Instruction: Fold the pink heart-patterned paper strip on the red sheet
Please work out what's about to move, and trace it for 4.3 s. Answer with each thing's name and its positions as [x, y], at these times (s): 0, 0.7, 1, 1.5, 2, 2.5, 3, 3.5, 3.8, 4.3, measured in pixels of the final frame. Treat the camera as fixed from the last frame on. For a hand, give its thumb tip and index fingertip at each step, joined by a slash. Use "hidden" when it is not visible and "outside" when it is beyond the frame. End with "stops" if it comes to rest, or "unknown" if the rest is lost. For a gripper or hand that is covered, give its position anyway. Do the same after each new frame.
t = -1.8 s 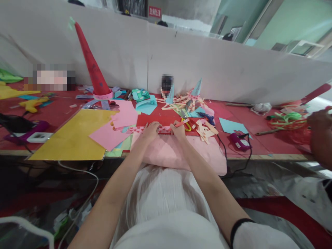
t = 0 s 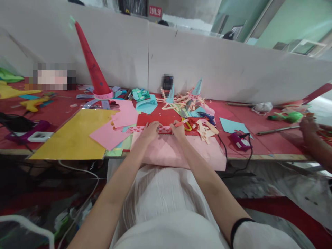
right hand: [171, 124]/[174, 127] [171, 125]/[175, 127] [172, 124]/[176, 126] [171, 125]/[175, 126] [172, 124]/[176, 126] [172, 124]/[176, 126] [172, 124]/[176, 126] [171, 125]/[174, 127] [171, 124]/[175, 126] [177, 120]/[179, 125]

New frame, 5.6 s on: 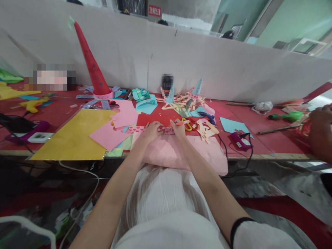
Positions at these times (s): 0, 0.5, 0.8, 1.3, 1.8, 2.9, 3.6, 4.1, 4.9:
left hand: [162, 131]/[164, 127] [163, 131]/[164, 128] [162, 131]/[163, 128] [162, 131]/[163, 128] [151, 127]/[160, 121] [145, 120]/[146, 116] [162, 130]/[163, 126] stops

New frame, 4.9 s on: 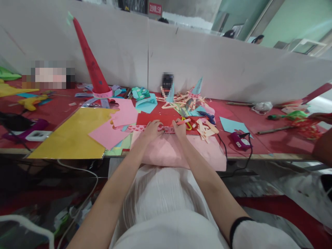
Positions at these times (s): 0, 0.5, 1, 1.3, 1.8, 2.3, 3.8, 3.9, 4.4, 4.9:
left hand: [162, 130]/[163, 126] [152, 127]/[159, 127] stops

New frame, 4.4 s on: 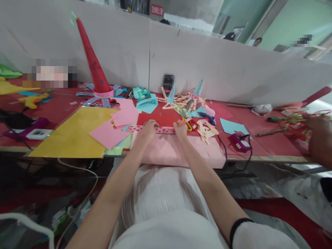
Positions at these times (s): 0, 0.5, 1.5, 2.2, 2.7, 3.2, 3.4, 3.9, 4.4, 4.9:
left hand: [153, 127]/[159, 128] [153, 128]/[159, 127] [153, 128]/[160, 127] [153, 128]/[159, 127] [162, 131]/[163, 128] stops

